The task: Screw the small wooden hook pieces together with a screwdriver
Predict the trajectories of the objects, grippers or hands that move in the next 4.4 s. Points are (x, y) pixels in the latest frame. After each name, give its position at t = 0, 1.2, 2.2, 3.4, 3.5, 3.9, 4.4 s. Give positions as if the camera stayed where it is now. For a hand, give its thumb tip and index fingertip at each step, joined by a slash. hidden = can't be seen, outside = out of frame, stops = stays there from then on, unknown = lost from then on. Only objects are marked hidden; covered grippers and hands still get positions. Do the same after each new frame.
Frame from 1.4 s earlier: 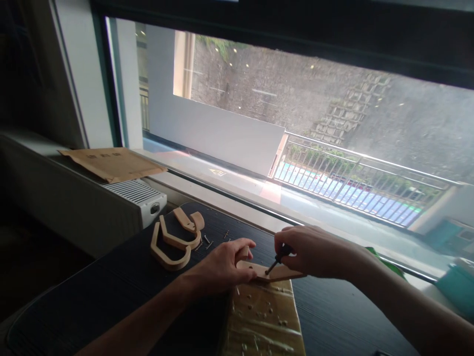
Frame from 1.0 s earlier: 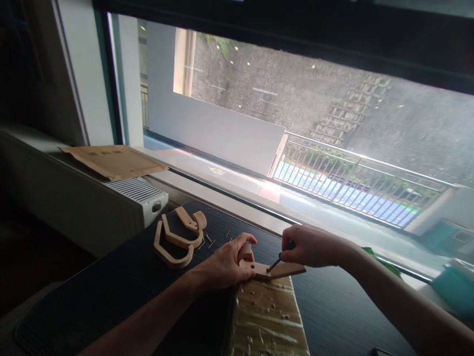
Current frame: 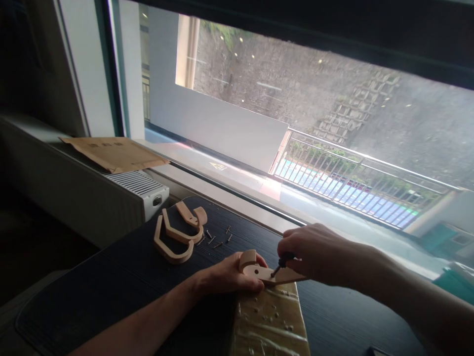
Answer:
black-handled screwdriver: (282, 263) (296, 289) (304, 284) (308, 288) (306, 289) (303, 285) (308, 278)
wooden hook with two holes: (270, 275) (286, 303) (286, 301) (291, 294) (291, 294) (288, 305) (289, 303)
left hand: (263, 296)/(268, 277) (276, 325)/(279, 291) (275, 320)/(278, 297) (284, 312)/(285, 292) (302, 355)/outside (291, 351)/(298, 328) (289, 349)/(294, 332)
right hand: (294, 265)/(290, 272) (317, 293)/(314, 307) (312, 286)/(319, 299) (317, 288)/(324, 299) (316, 287)/(324, 302) (312, 285)/(315, 294) (310, 280)/(314, 286)

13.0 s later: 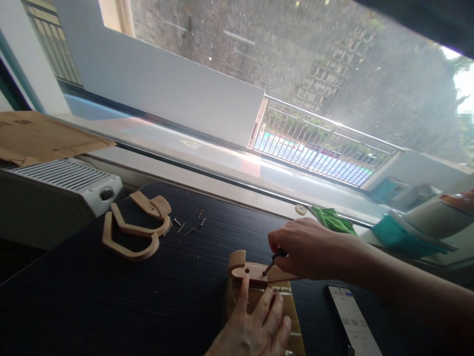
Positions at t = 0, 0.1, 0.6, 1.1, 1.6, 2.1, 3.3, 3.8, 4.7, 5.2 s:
left hand: (282, 334)/(290, 318) (284, 339)/(289, 320) (278, 333)/(290, 320) (265, 333)/(263, 285) (263, 324)/(264, 286) (260, 314)/(265, 285) (257, 309)/(263, 287) (258, 311)/(263, 287) stops

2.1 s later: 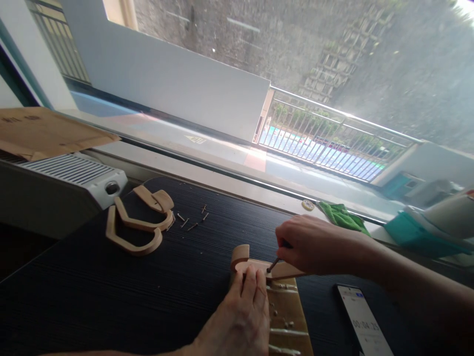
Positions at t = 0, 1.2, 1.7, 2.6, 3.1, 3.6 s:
right hand: (282, 250)/(289, 258) (287, 259)/(289, 269) (288, 256)/(286, 264) (290, 253)/(291, 265) (285, 255)/(290, 258) (282, 237)/(287, 249)

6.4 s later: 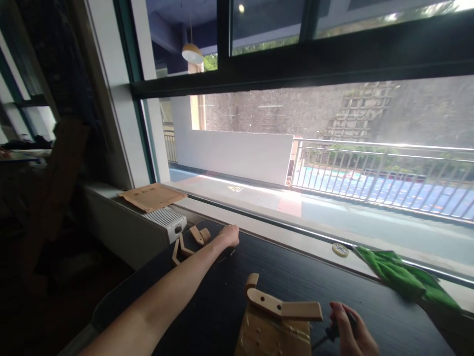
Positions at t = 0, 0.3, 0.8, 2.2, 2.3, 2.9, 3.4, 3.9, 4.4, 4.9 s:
black-handled screwdriver: hidden (331, 331) (329, 331) (357, 347) (377, 346) (279, 293) (277, 292) (275, 288) (270, 278) (262, 271)
small metal screw: hidden (264, 272) (265, 295) hidden hidden hidden hidden (259, 295) stops
left hand: (247, 235)/(245, 230) (265, 260)/(268, 261) (264, 291)/(272, 298) (260, 292)/(264, 301) (260, 293)/(267, 300) (257, 293)/(280, 273) (256, 294)/(279, 273) (259, 306)/(268, 270) (261, 303)/(260, 296) (262, 300)/(258, 293)

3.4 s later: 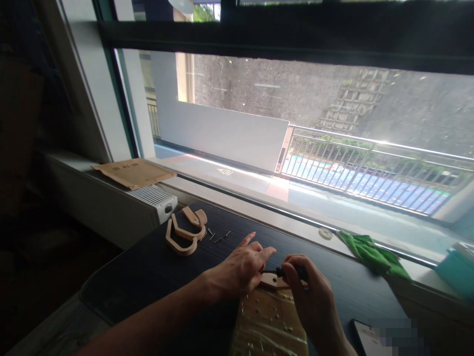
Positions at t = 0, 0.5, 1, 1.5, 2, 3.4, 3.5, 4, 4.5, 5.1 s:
black-handled screwdriver: (281, 272) (278, 269) (273, 259) (266, 253) (264, 256) (266, 254) (266, 254) (262, 257) stops
left hand: (255, 273)/(278, 255) (259, 283)/(267, 252) (261, 281)/(260, 274) (261, 278)/(257, 272) (261, 280)/(256, 275) (260, 280)/(255, 280) stops
right hand: (287, 267)/(284, 269) (286, 260)/(283, 264) (274, 248)/(276, 254) (275, 252)/(268, 256) (272, 256)/(270, 261) (276, 253)/(272, 260) (275, 253)/(275, 261) (269, 256)/(270, 264) (272, 260)/(273, 269) (271, 260)/(273, 269)

